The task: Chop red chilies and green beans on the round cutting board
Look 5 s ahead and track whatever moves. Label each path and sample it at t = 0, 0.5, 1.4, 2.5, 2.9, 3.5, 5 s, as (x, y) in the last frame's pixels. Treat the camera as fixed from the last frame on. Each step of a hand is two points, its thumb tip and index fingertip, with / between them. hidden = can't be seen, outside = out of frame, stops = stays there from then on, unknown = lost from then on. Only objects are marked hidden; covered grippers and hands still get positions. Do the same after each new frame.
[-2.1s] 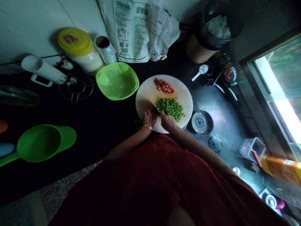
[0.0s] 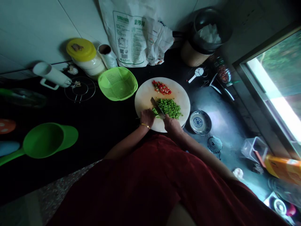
right hand: (165, 120)/(165, 119) (161, 118)/(159, 115) (164, 121)/(162, 118) (159, 117)/(159, 115) (164, 122)/(164, 120) (161, 117)/(161, 115) (159, 116)/(160, 115)

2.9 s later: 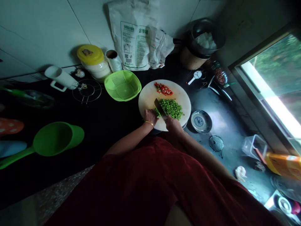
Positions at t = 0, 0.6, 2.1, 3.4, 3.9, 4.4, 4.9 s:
right hand: (167, 121)/(167, 120) (164, 116)/(164, 115) (163, 116)/(163, 114) (163, 119)/(162, 117) (163, 119)/(162, 118) (165, 116)/(165, 115) (162, 116)/(162, 115)

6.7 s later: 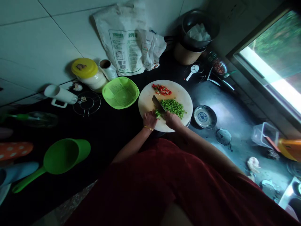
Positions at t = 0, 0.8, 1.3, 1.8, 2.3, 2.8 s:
kitchen cleaver: (159, 105) (154, 108) stops
left hand: (157, 118)/(154, 111) (155, 118)/(156, 117) stops

